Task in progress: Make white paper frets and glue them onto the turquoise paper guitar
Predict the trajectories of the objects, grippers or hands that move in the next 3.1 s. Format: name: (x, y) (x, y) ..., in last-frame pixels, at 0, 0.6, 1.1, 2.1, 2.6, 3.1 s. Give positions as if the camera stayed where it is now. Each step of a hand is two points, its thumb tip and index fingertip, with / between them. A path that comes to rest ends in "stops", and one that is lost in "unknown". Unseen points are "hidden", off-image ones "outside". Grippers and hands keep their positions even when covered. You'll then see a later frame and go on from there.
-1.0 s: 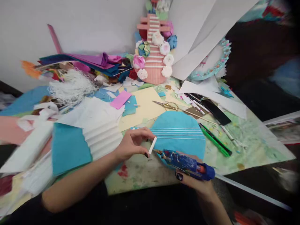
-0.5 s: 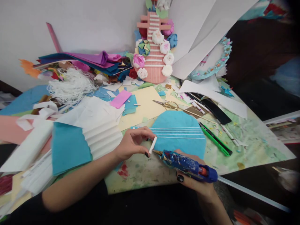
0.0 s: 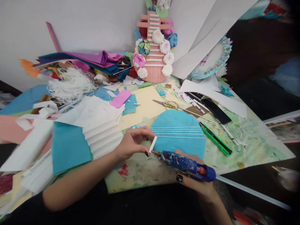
blue hot glue gun: (187, 165) (185, 164) (185, 157) (184, 166) (185, 161) (184, 166)
right hand: (175, 179)/(180, 179) (174, 178)/(177, 176) (173, 169)/(174, 165) (173, 181)/(173, 176) (172, 175)/(171, 170) (171, 179)/(170, 178)

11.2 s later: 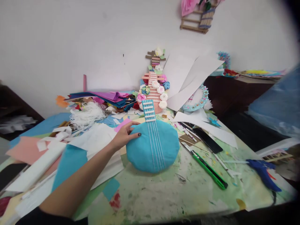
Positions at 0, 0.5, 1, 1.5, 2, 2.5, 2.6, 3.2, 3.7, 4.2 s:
turquoise paper guitar: (153, 144) (143, 149) (149, 170) (147, 173) (147, 174) (160, 146) (166, 137) (169, 136) stops
creased white paper sheet: (111, 167) (111, 167) (111, 167) (111, 167) (111, 167) (111, 167) (102, 162) (106, 149) (132, 146) (138, 142)
left hand: (137, 135)/(136, 126) (130, 133)/(129, 128) (134, 150)/(133, 147) (133, 150)/(134, 150) (133, 149)/(132, 151) (116, 142)/(117, 137) (112, 145)/(111, 137) (105, 135)/(104, 136) (135, 157)/(138, 156) (127, 144)/(132, 141)

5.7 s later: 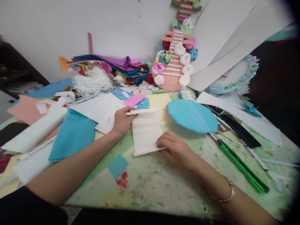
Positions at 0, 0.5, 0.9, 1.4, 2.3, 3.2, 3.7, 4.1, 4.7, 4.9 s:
creased white paper sheet: (147, 132) (142, 145) (147, 147) (147, 142) stops
left hand: (133, 115)/(133, 112) (128, 111)/(128, 106) (145, 152)/(141, 145) (141, 163)/(139, 170) (140, 169)/(140, 171) (137, 164)/(130, 171) (133, 170)/(142, 175) (137, 172)/(143, 176) (137, 165)/(133, 173) (135, 164)/(132, 170)
right hand: (159, 148)/(156, 152) (156, 157)/(151, 156) (155, 163)/(152, 168) (159, 160)/(154, 162) (159, 165)/(157, 168) (160, 160)/(160, 163) (160, 160)/(156, 165) (163, 160)/(156, 166) (160, 160)/(158, 162) (161, 160)/(160, 163)

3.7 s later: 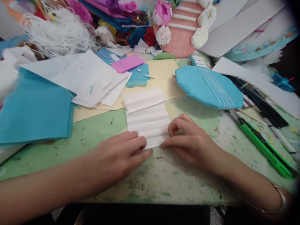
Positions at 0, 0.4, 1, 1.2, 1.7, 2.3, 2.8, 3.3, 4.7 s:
left hand: (130, 156)/(143, 161) (136, 159)/(145, 163) (135, 150)/(130, 158) (133, 148)/(130, 155) (131, 143)/(131, 145) (135, 153)/(137, 157) (137, 148)/(134, 154) (136, 142)/(131, 149) (135, 140)/(135, 144)
right hand: (168, 143)/(161, 149) (171, 143)/(162, 150) (166, 142)/(164, 145) (168, 141)/(166, 145) (168, 139)/(165, 141) (165, 140)/(165, 144) (167, 139)/(166, 142) (167, 137)/(170, 139) (168, 137)/(167, 140)

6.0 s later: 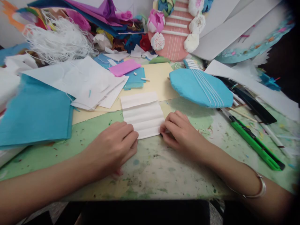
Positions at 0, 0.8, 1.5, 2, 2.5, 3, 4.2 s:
right hand: (161, 131)/(161, 135) (162, 131)/(158, 135) (161, 132)/(161, 134) (161, 131)/(161, 134) (160, 129)/(159, 130) (160, 133)/(156, 133) (164, 132)/(164, 137)

